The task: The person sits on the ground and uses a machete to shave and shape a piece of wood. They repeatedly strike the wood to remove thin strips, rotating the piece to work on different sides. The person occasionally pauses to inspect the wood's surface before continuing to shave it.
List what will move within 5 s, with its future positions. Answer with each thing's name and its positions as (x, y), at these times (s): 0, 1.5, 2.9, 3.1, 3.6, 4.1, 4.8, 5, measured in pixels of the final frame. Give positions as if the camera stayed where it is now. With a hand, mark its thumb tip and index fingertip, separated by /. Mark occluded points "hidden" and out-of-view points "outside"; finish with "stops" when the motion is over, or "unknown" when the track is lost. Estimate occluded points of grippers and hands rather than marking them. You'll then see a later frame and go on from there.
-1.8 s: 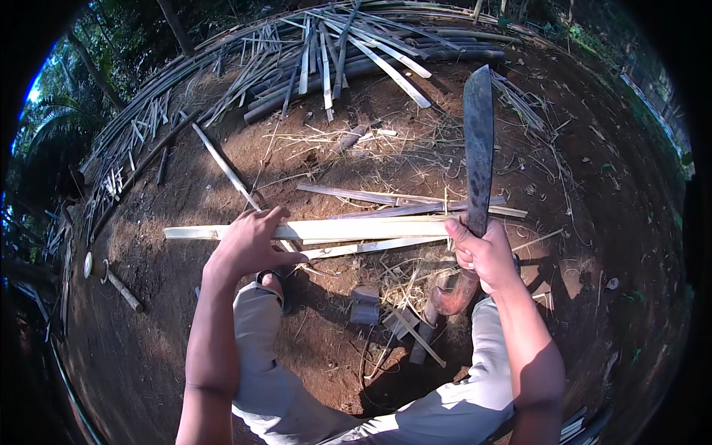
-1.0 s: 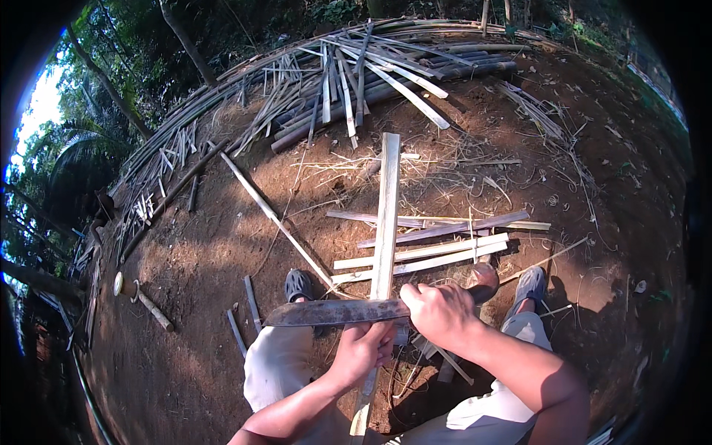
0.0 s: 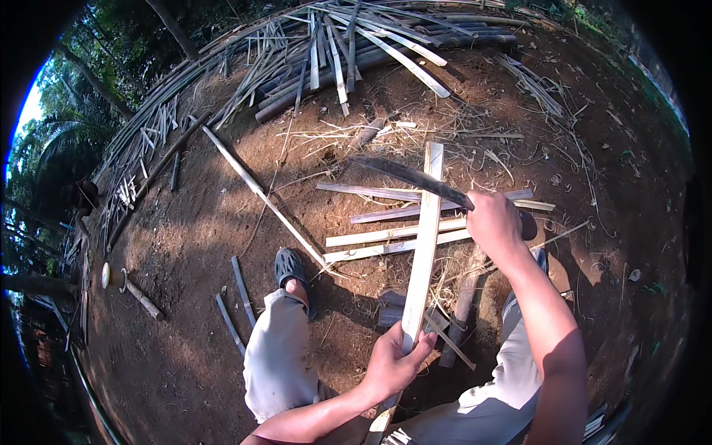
machete with curved wooden handle: (439, 189) (424, 191) (417, 274) (404, 291) (456, 135) (451, 213) (537, 195) (546, 201)
wide split bamboo slat: (421, 278) (407, 270) (405, 269) (408, 273) (417, 278) (413, 298) (461, 299) (469, 301)
left hand: (433, 333)/(420, 338) (412, 326)/(411, 343) (408, 319)/(408, 342) (410, 322)/(409, 345) (412, 325)/(414, 343) (412, 308)/(414, 326) (419, 323)/(444, 348) (422, 324)/(449, 349)
right hand: (478, 205)/(473, 207) (464, 209)/(462, 206) (453, 263)/(451, 261) (437, 269)/(436, 271) (476, 162)/(476, 164) (427, 248)/(431, 256) (506, 198)/(488, 205) (526, 181)/(507, 187)

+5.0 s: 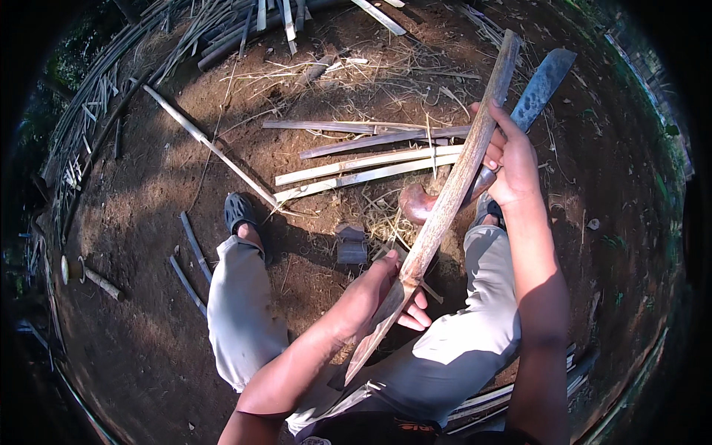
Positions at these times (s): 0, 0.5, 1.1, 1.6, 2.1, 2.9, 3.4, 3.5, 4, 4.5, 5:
machete with curved wooden handle: (514, 125) (501, 125) (380, 143) (348, 211) (355, 164) (341, 261) (345, 205) (345, 249) (342, 236) (350, 252) (429, 115)
wide split bamboo slat: (438, 222) (412, 202) (377, 174) (348, 180) (347, 199) (340, 200) (342, 200) (348, 198) (351, 192) (357, 185) (351, 160)
left hand: (389, 251)/(420, 277) (387, 249)/(407, 259) (379, 244)/(384, 227) (376, 246)/(368, 248) (386, 257)/(371, 253) (381, 253)/(378, 256) (380, 258)/(363, 256) (386, 269)/(368, 262) (384, 275)/(366, 267) (383, 271)/(363, 268) (353, 227)/(377, 257)
right hand: (494, 103)/(472, 109) (481, 112)/(459, 126) (401, 182)/(414, 189) (395, 193)/(396, 194) (399, 171)/(399, 171) (379, 234)/(379, 233) (390, 204)/(387, 204) (385, 219)/(380, 218) (393, 206)/(389, 212) (388, 211)/(396, 217) (402, 142)/(415, 175)

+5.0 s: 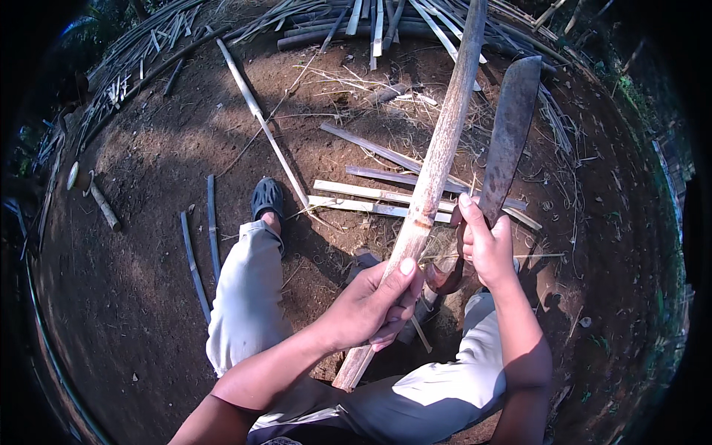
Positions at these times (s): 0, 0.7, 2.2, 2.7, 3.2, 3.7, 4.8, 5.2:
machete with curved wooden handle: (496, 184) (436, 180) (366, 281) (369, 257) (386, 229) (416, 217) (384, 251) (501, 118)
wide split bamboo slat: (425, 200) (407, 190) (408, 202) (399, 226) (402, 233) (410, 233) (410, 234) (472, 238)
left hand: (408, 261)/(415, 295) (398, 251)/(412, 269) (394, 288)/(385, 304) (398, 295)/(389, 312) (400, 303)/(395, 311) (404, 304)/(403, 309) (396, 303)/(390, 311) (423, 338)/(414, 333)
right hand: (465, 199)/(464, 231) (419, 246)/(427, 247) (424, 268)/(424, 269) (423, 254)/(425, 259) (440, 239)/(440, 239) (465, 234)/(464, 237) (435, 240)/(435, 245) (508, 143)/(507, 144)

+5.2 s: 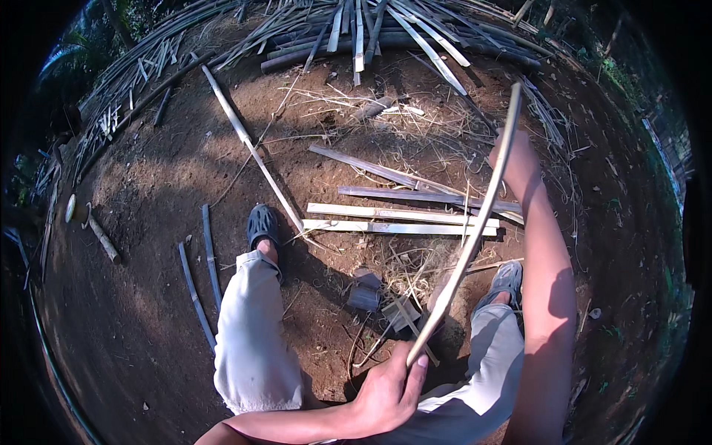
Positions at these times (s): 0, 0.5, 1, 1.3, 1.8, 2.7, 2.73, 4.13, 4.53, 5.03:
machete with curved wooden handle: (487, 122) (470, 171) (372, 271) (360, 293) (409, 178) (444, 161) (443, 161) (388, 215) (392, 182) (390, 188)
wide split bamboo slat: (467, 254) (372, 247) (381, 247) (377, 253) (388, 255) (400, 253) (399, 249) (388, 253) stops
left hand: (424, 360)/(415, 355) (359, 308)/(375, 323) (391, 319)/(393, 326) (388, 319)/(389, 325) (397, 316)/(398, 329) (407, 321)/(407, 332) (407, 321)/(405, 333) (395, 321)/(391, 343) (392, 320)/(383, 341) (399, 319)/(390, 340)
right hand: (497, 148)/(497, 149) (450, 209)/(465, 223) (425, 254)/(427, 259) (408, 260)/(411, 265) (453, 196)/(452, 202) (452, 188)/(457, 189) (452, 190)/(457, 191) (424, 222)/(430, 228) (426, 198)/(428, 202) (434, 181)/(436, 183)

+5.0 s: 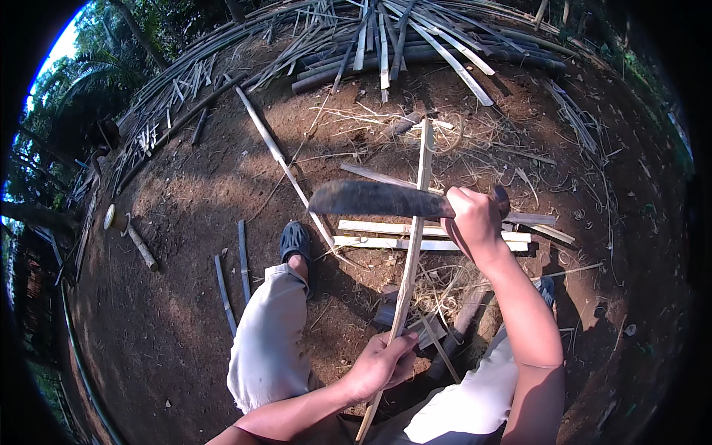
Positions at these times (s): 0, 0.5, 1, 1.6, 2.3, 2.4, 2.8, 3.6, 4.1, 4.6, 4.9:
machete with curved wooden handle: (412, 202) (497, 142) (490, 143) (434, 241) (427, 315) (466, 225) (431, 298) (418, 334) (404, 344) (465, 249) (452, 252)
wide split bamboo slat: (409, 269) (441, 281) (389, 271) (404, 294) (429, 311) (440, 308) (419, 315) (410, 320) (402, 318) (402, 309) (390, 341)
left hand: (414, 334)/(402, 355) (428, 343)/(413, 365) (391, 316)/(396, 312) (387, 325)/(413, 342) (426, 392)/(406, 397) (429, 395)/(411, 397) (420, 385)/(405, 387) (412, 387)/(400, 386) (409, 394)/(399, 391) (409, 370)/(402, 366) (361, 361)/(385, 350)
right hand: (456, 194)/(458, 197) (492, 166)/(493, 174) (476, 172)/(483, 182) (435, 280)/(446, 286) (463, 306)/(466, 306) (491, 274)/(492, 270) (451, 314)/(453, 317) (445, 314)/(446, 315) (442, 311)/(443, 314) (441, 262)/(458, 283) (427, 242)/(438, 261)

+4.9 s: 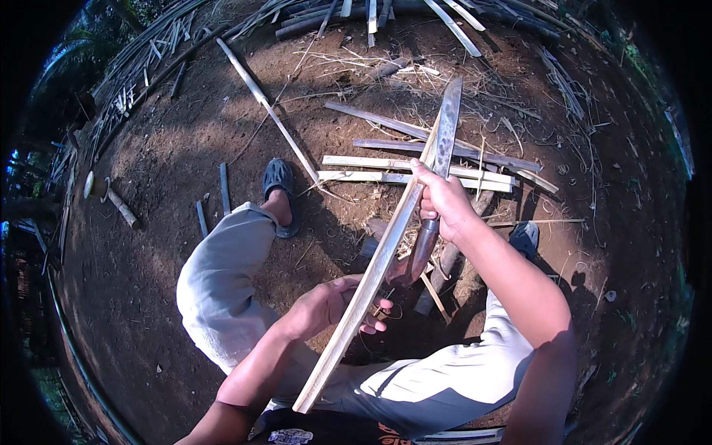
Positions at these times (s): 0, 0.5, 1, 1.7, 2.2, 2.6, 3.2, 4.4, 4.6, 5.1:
machete with curved wooden handle: (439, 172) (375, 232) (404, 288) (398, 278) (386, 261) (387, 260) (374, 266) (376, 258) stops
wide split bamboo slat: (380, 261) (245, 273) (307, 266) (323, 235) (312, 219) (321, 212) (321, 225) (312, 217) stops
left hand: (351, 282)/(375, 273) (123, 292)/(178, 301) (206, 246)/(252, 277) (281, 204)/(297, 242) (279, 182)/(296, 225) (295, 179)/(309, 225) (287, 190)/(306, 232) (284, 187)/(300, 229) (273, 178)/(294, 220) (285, 182)/(300, 224)
right hand: (414, 161)/(426, 182) (359, 216)/(357, 242) (389, 302)/(383, 292) (384, 299)/(384, 286) (382, 288)/(382, 290) (382, 284)/(379, 289) (375, 297)/(375, 301) (375, 284)/(374, 285) (379, 285)/(378, 287) (376, 275)/(377, 279)

